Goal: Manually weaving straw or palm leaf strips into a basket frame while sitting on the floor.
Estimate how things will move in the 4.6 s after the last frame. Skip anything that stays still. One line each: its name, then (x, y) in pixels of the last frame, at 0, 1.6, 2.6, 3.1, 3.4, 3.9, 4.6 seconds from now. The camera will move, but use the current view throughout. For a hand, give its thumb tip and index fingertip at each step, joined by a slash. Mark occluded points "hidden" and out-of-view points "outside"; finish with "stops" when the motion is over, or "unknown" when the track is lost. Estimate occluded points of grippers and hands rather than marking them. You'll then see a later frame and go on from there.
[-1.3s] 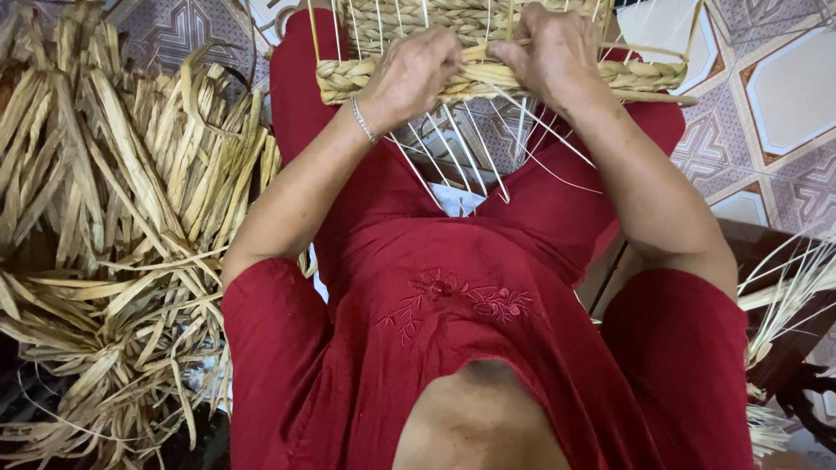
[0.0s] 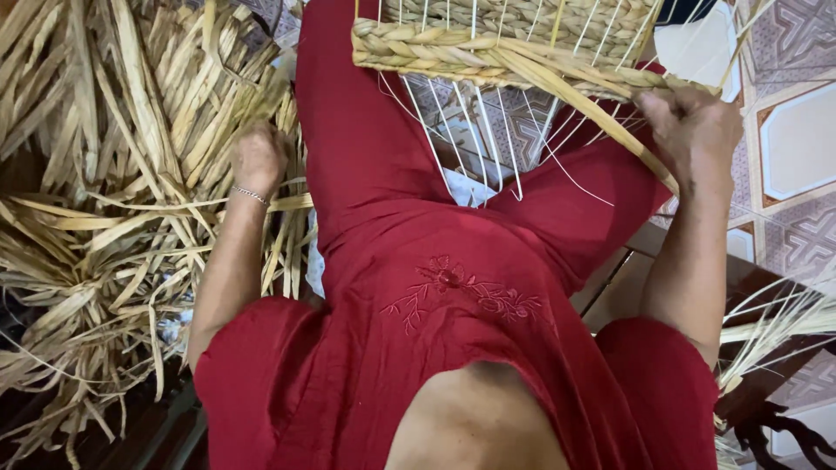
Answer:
woven basket frame: (503, 37) (549, 45) (544, 50) (554, 49) (559, 48) (553, 45) (551, 50)
long flat straw strip: (290, 202) (456, 125) stops
tan straw weaving strip: (594, 115) (624, 133) (661, 169) (560, 92) (583, 62) (568, 38) (682, 126)
tan straw weaving strip: (588, 72) (620, 83) (667, 140) (680, 115) (567, 83) (606, 112) (566, 94)
left hand: (281, 132)/(272, 135) (508, 33)/(507, 11) (507, 41)/(503, 38) (507, 30)/(521, 18) (510, 47)/(535, 39) (541, 66)/(527, 53) (522, 43)/(517, 43)

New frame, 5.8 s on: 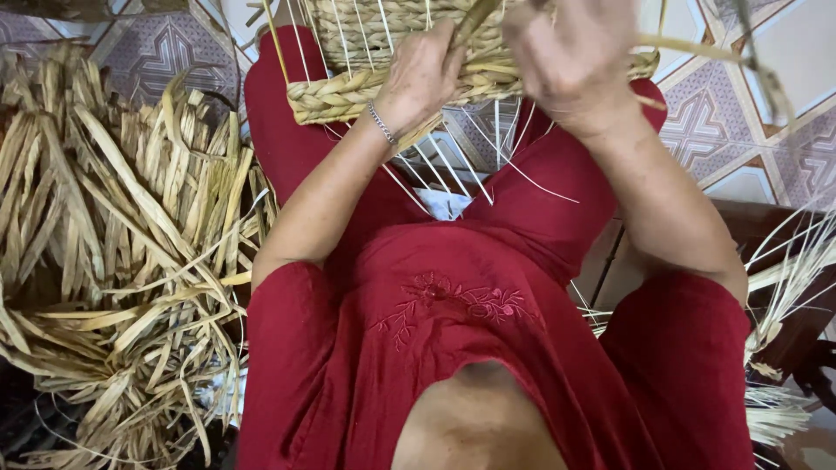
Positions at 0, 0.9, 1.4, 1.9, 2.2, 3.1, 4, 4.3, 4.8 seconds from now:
tan straw weaving strip: (503, 68) (613, 90) (611, 84) (615, 106) (610, 108) (581, 104) (518, 87) (642, 48) (548, 45)
tan straw weaving strip: (481, 16) (477, 52) (480, 44) (521, 24) (556, 47) (586, 85) (519, 68) (497, 86) (594, 100)
left hand: (458, 50)/(454, 50) (452, 54)/(460, 66) (468, 28)/(457, 39) (467, 22)/(454, 19) (462, 21)/(449, 15) (477, 33)/(468, 35) (447, 79)/(485, 30) (480, 67)/(500, 47) (516, 87)/(503, 36)
right hand: (509, 49)/(511, 35) (464, 8)/outside outside/(488, 11) (542, 46)/(527, 41) (590, 71)/(566, 117) (725, 108)/(703, 113) (532, 92)/(535, 79) (545, 50)/(542, 31) (555, 39)/(579, 33)

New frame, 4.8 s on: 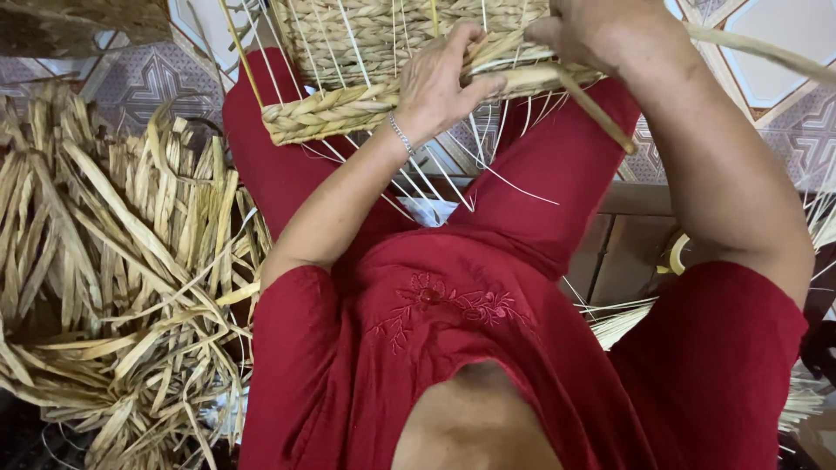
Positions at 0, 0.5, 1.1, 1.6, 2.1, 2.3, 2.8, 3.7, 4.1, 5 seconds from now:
woven basket frame: (418, 52) (419, 53) (415, 52) (404, 51) (407, 51) (402, 53) (404, 50) (403, 50) (396, 53) (382, 58)
tan straw weaving strip: (522, 39) (536, 51) (551, 56) (596, 62) (485, 82) (494, 76) (510, 37) (638, 60) (498, 65) (520, 84)
tan straw weaving strip: (575, 89) (562, 101) (558, 87) (464, 76) (595, 73) (499, 56) (512, 61) (505, 68) (522, 93) (560, 60)
left hand: (495, 84)/(476, 35) (473, 74)/(484, 44) (443, 41)/(448, 31) (438, 80)/(439, 75) (441, 35)/(436, 2) (447, 39)/outside (450, 74)/(472, 35) (460, 73)/(464, 64) (458, 32)/(456, 22) outside/(414, 9)
right hand: (527, 32)/(552, 23) (555, 55)/(604, 46) (584, 74)/(612, 38) (469, 53)/(479, 40) (489, 74)/(504, 75) (507, 80)/(532, 63) (548, 32)/(547, 23) (502, 49)/(528, 33) (516, 71)/(544, 74) (717, 44)/(775, 5)

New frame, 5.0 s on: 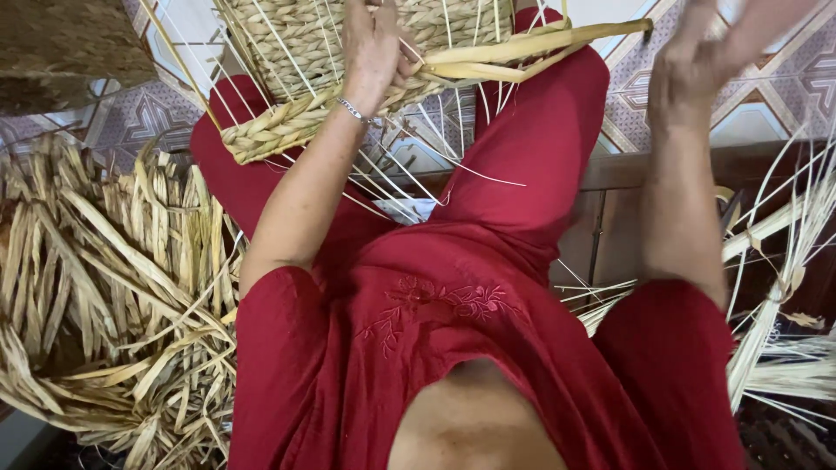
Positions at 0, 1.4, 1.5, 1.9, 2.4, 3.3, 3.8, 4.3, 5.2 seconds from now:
tan straw weaving strip: (503, 73) (493, 40) (492, 37) (484, 30) (481, 61) (493, 38) hidden hidden (496, 63)
tan straw weaving strip: (542, 43) (516, 84) (545, 77) (491, 74) (484, 83) (516, 51) (551, 76) (492, 65) (596, 37)
left hand: outside/(386, 9) (479, 85)/(459, 66) (486, 68)/(462, 61) (452, 59)/(444, 53) (454, 25)/(436, 13) (454, 53)/(466, 38) (493, 50)/(471, 56) (457, 49)/(454, 49) (463, 48)/(481, 28)

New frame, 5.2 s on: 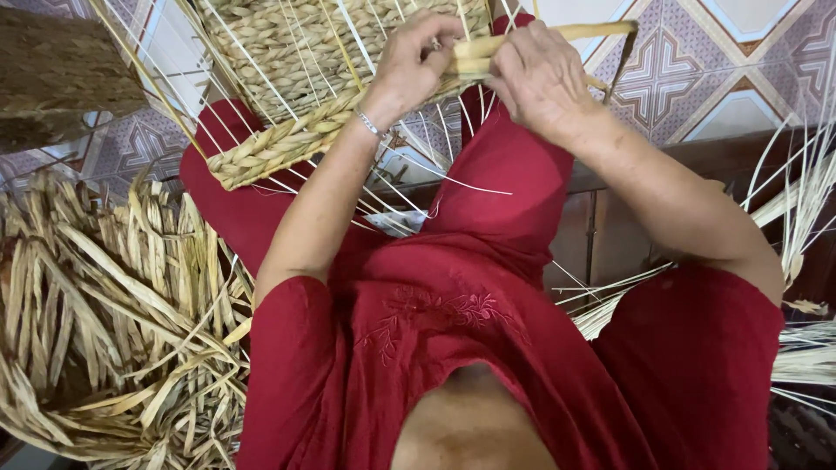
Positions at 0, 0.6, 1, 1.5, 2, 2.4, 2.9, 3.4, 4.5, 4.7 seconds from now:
woven basket frame: (337, 68) (337, 67) (335, 66) (334, 61) (329, 69) (374, 68) (347, 74) (344, 72) (329, 61) (330, 60)
tan straw weaving strip: (477, 65) (474, 43) (495, 43) outside (494, 45) (516, 43) (491, 75) (485, 75) (511, 53) (518, 46)
tan straw weaving strip: (575, 31) (627, 50) (557, 86) (491, 68) (500, 71) (514, 72) (503, 105) (499, 110) (556, 131) (565, 116)
left hand: (445, 52)/(461, 31) (457, 64)/(478, 44) (497, 58)/(476, 52) (466, 65)/(460, 60) (458, 20)/(441, 9) (238, 78)/(200, 54) (160, 71)/(176, 80) (195, 68)/(164, 50) (505, 84)/(480, 71) (491, 58)/(484, 48)
right hand: (489, 81)/(503, 68) (490, 42)/(494, 32) (509, 48)/(517, 39) (483, 40)/(509, 29) (515, 44)/(545, 32) (532, 37)/(555, 39) (521, 67)/(539, 77) (515, 72)/(528, 69) (544, 47)/(553, 48) (539, 50)/(548, 49)

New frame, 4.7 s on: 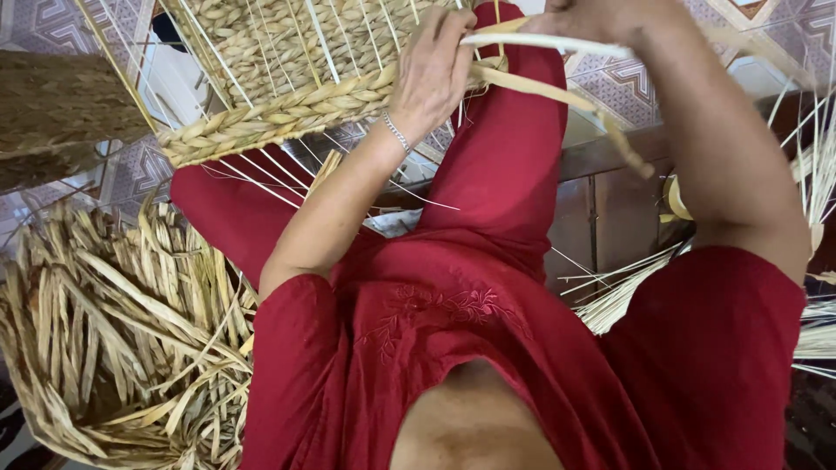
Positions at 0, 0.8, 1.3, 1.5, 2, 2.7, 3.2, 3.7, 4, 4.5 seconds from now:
woven basket frame: (313, 65) (307, 68) (305, 65) (300, 63) (297, 64) (295, 64) (303, 54) (299, 53) (295, 54) (300, 40)
tan straw weaving strip: (503, 29) (494, 64) (485, 57) (479, 59) (477, 66) (499, 82) (520, 59) (462, 4) (470, 8) (510, 27)
tan straw weaving strip: (555, 94) (554, 115) (513, 19) (512, 15) (467, 21) (486, 56) (525, 39) (514, 75) (508, 71) (525, 70)
left hand: (472, 43)/(464, 35) (434, 21)/(424, 8) (457, 61)/(457, 45) (459, 53)/(454, 43) (454, 37)/(448, 19) (459, 36)/(447, 2) (471, 54)/(481, 28) (464, 29)/outside (475, 32)/(468, 42) (489, 22)/(476, 30)
right hand: (523, 30)/(535, 28) (481, 92)/(496, 54) (490, 30)/(491, 25) (483, 49)/(465, 5) (476, 35)/(470, 27) (502, 52)/(523, 52) (544, 72)/(561, 57) (497, 24)/(491, 10) outside outside/(569, 2)

